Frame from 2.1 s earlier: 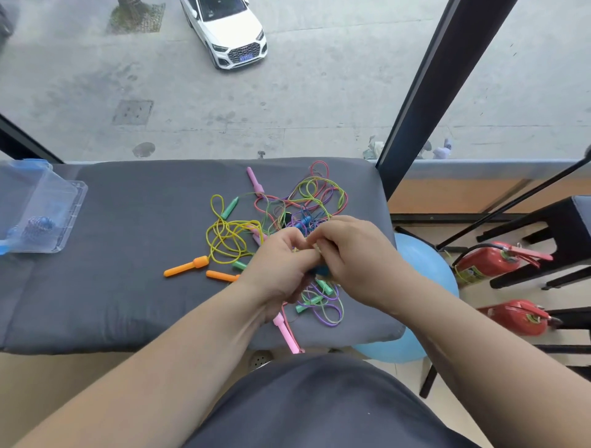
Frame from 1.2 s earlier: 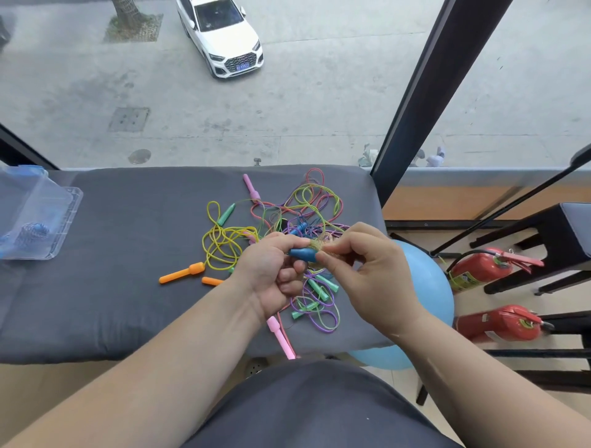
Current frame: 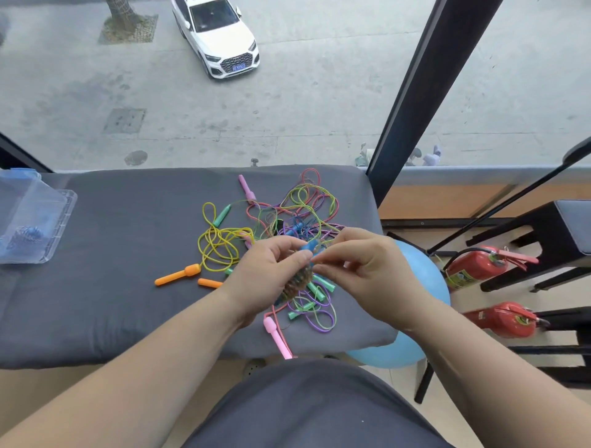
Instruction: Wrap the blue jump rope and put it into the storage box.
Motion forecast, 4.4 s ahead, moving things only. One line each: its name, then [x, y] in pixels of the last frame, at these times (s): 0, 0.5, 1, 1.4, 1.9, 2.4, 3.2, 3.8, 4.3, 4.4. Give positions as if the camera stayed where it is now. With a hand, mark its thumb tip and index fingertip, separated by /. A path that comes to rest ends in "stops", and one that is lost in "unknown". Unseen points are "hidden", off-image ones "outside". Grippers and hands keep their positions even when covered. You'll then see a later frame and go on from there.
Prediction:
blue-handled jump rope with tan cord: [302, 268] [300, 263] [307, 262] [312, 268] [306, 256] [322, 260] [334, 259] [382, 271] [384, 270] [376, 271]
left hand: [306, 253]/[315, 255] [314, 263]/[325, 257] [316, 274]/[328, 259] [309, 286]/[320, 278] [317, 271]/[314, 268] [321, 241]/[319, 257] [328, 235]/[323, 247] [372, 248]/[370, 262] [367, 242]/[373, 250] [360, 242]/[365, 251]
right hand: [314, 265]/[314, 260] [310, 256]/[315, 252] [324, 261]/[327, 248] [326, 264]/[335, 256] [325, 253]/[324, 250] [330, 250]/[331, 250] [332, 253]/[341, 246] [375, 263]/[379, 267] [376, 255]/[384, 244] [369, 251]/[383, 240]

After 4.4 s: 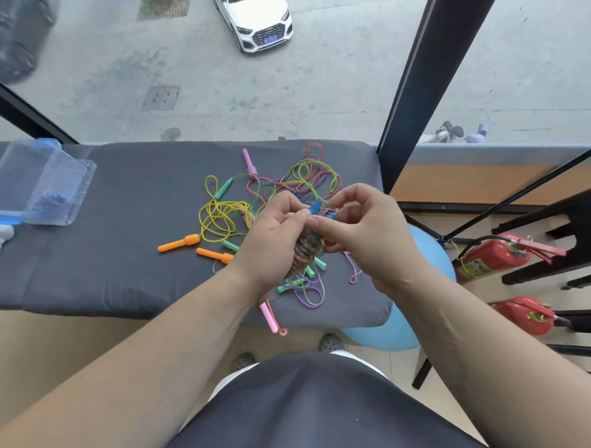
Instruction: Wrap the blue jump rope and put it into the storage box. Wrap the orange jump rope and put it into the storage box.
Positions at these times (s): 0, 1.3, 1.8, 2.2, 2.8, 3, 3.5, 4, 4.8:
blue-handled jump rope with tan cord: [308, 239] outside outside outside [18, 175] [45, 185] [54, 198] stops
left hand: [304, 211]/[305, 220] outside outside outside outside outside outside outside [69, 297]/[80, 284]
right hand: [306, 219]/[330, 210] outside outside outside outside/[3, 167] [29, 185]/[32, 178] [45, 192]/[43, 190] outside [83, 338]/[107, 326]

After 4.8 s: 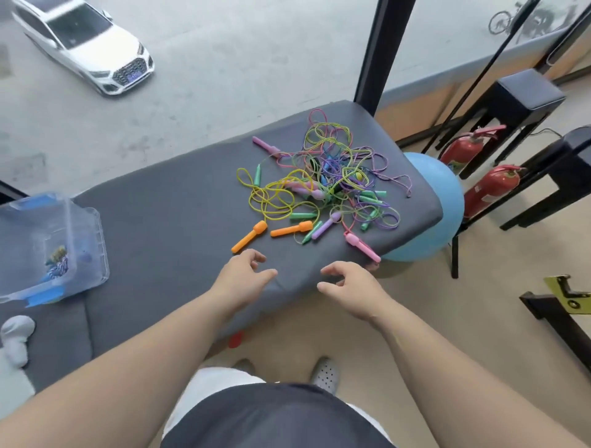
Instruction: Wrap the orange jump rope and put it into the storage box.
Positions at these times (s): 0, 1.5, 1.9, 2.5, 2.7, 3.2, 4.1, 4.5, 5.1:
orange-handled jump rope with yellow cord: [273, 216] [273, 216] [279, 226] [280, 222] [282, 211] [290, 160] [249, 153] [245, 163] [235, 155]
left hand: [273, 268]/[265, 260] [299, 223]/[285, 220] [271, 243]/[271, 240] [275, 221]/[277, 215] [275, 202]/[282, 197] [296, 174]/[296, 152] [272, 153]/[260, 155] [262, 122]/[257, 138] [252, 121]/[245, 122]
right hand: [317, 287]/[320, 275] [333, 219]/[328, 217] [315, 229]/[305, 223] [301, 228]/[298, 225] [303, 217]/[294, 213] [307, 162]/[294, 128] [288, 80]/[293, 108] [273, 150]/[267, 151] [268, 147]/[243, 134]

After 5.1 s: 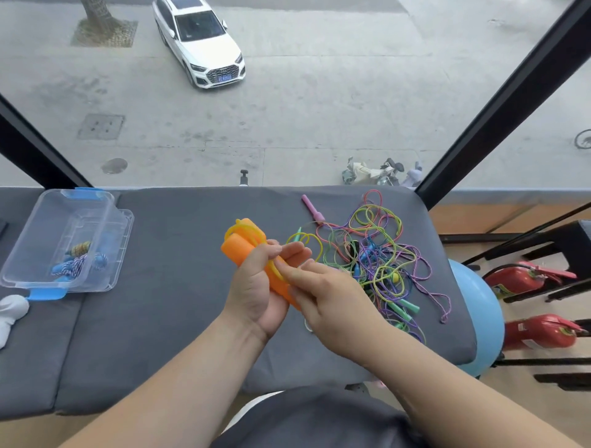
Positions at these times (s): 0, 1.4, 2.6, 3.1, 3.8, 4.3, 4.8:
orange-handled jump rope with yellow cord: [260, 259] [265, 261] [275, 253] [282, 263] [319, 295] [326, 300] [323, 314]
left hand: [287, 245]/[280, 245] [271, 224]/[272, 241] [297, 241]/[292, 235] [307, 254]/[303, 247] [309, 310]/[318, 291] [311, 317]/[315, 298] [334, 337]/[321, 299]
right hand: [291, 284]/[271, 258] [300, 296]/[321, 308] [306, 291]/[317, 286] [304, 294]/[311, 268] [338, 302]/[341, 286] [345, 304]/[345, 277] [335, 282]/[338, 285]

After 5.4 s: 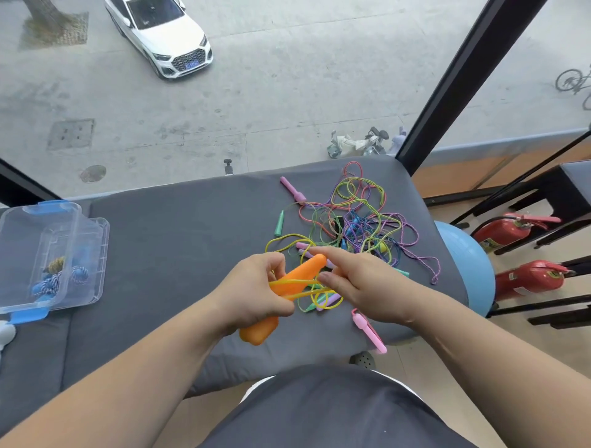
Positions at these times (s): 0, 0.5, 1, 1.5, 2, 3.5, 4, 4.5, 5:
orange-handled jump rope with yellow cord: [288, 292] [293, 295] [298, 292] [290, 297] [310, 284] [301, 289] [298, 274] [286, 277] [301, 339]
left hand: [287, 309]/[275, 286] [303, 313]/[304, 298] [302, 310]/[287, 301] [299, 321]/[285, 310] [320, 300]/[307, 291] [315, 291]/[311, 292] [314, 273]/[316, 273] [300, 283]/[305, 280] [308, 353]/[306, 346]
right hand: [319, 272]/[308, 254] [315, 270]/[330, 287] [317, 273]/[327, 291] [312, 284]/[303, 263] [323, 272]/[316, 264] [339, 281]/[350, 289] [332, 277]/[344, 284] [345, 280]/[358, 287] [347, 269]/[347, 272]

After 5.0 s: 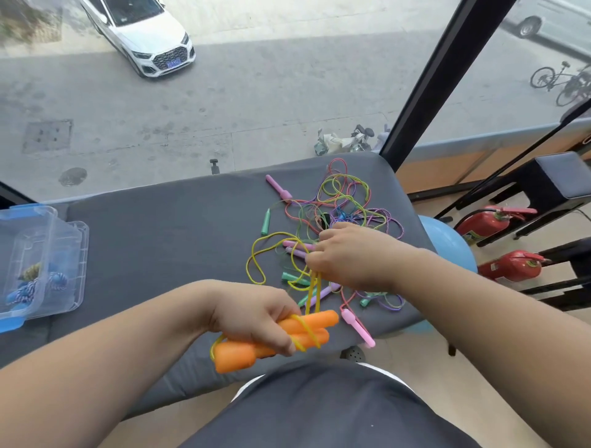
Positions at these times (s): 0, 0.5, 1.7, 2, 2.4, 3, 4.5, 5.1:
orange-handled jump rope with yellow cord: [284, 336] [265, 270] [276, 286] [287, 264] [291, 267] [293, 260] [307, 252] [305, 252]
left hand: [291, 349]/[289, 343] [276, 273]/[272, 271] [289, 288]/[275, 284] [302, 266]/[297, 265] [303, 269]/[310, 269] [313, 256]/[319, 269] [300, 247]/[306, 241] [289, 285]/[309, 272]
right hand: [329, 264]/[328, 267] [317, 267]/[336, 275] [313, 258]/[314, 261] [326, 257]/[328, 260] [331, 247]/[309, 203] [317, 251]/[288, 210] [320, 233]/[319, 219] [314, 234]/[311, 228]

